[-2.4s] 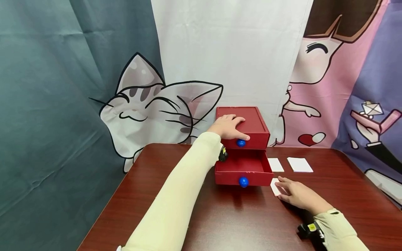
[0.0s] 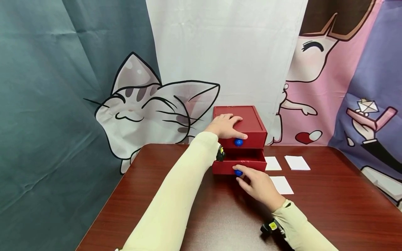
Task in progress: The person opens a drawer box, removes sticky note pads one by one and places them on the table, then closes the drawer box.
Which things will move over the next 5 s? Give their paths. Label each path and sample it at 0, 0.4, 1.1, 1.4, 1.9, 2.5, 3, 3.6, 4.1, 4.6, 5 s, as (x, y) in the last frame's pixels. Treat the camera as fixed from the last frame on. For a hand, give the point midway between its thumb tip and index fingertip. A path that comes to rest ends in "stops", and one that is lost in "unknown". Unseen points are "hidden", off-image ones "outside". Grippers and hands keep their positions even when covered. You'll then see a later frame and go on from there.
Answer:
red drawer with blue knob: (239, 166) (239, 164) (238, 160) (238, 160) (237, 158) stops
right hand: (235, 175) (235, 172) (235, 165) (235, 163) (235, 160) (235, 158) (234, 158) (231, 165) (233, 172) stops

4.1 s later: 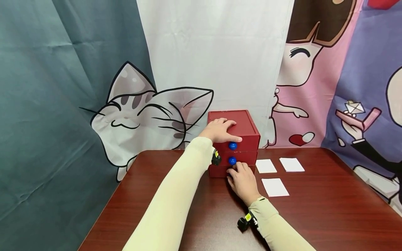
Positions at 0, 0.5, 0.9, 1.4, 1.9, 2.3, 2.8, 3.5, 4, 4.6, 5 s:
red drawer with blue knob: (230, 172) (230, 171) (231, 172) (232, 175) (233, 179) (233, 181) (234, 183) stops
right hand: (228, 175) (227, 176) (227, 176) (229, 182) (230, 189) (231, 193) (232, 195) (229, 179) (229, 182) (230, 181) (233, 180)

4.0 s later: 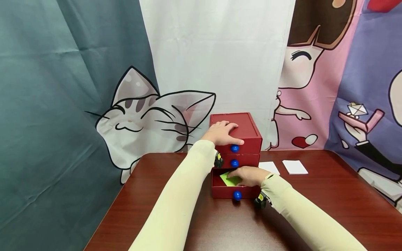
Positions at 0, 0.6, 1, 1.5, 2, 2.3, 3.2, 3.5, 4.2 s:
lime green sticky note pad: (231, 179) (230, 181) (229, 178) (238, 174) (262, 166) (285, 172) (316, 176) (316, 178) (308, 178)
right hand: (231, 184) (233, 183) (235, 182) (245, 175) (272, 165) (291, 165) (323, 174) (321, 171) (313, 178)

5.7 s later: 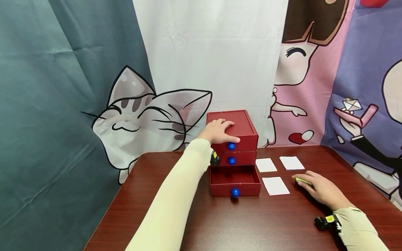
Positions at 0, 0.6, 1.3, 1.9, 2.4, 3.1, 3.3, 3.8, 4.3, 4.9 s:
red drawer with blue knob: (235, 185) (235, 185) (235, 185) (235, 185) (235, 185) (234, 184) (234, 183) (234, 181) (233, 177) (232, 173)
right hand: (297, 183) (299, 186) (294, 189) (296, 191) (297, 176) (233, 190) (231, 193) (232, 191) (230, 184) (229, 178)

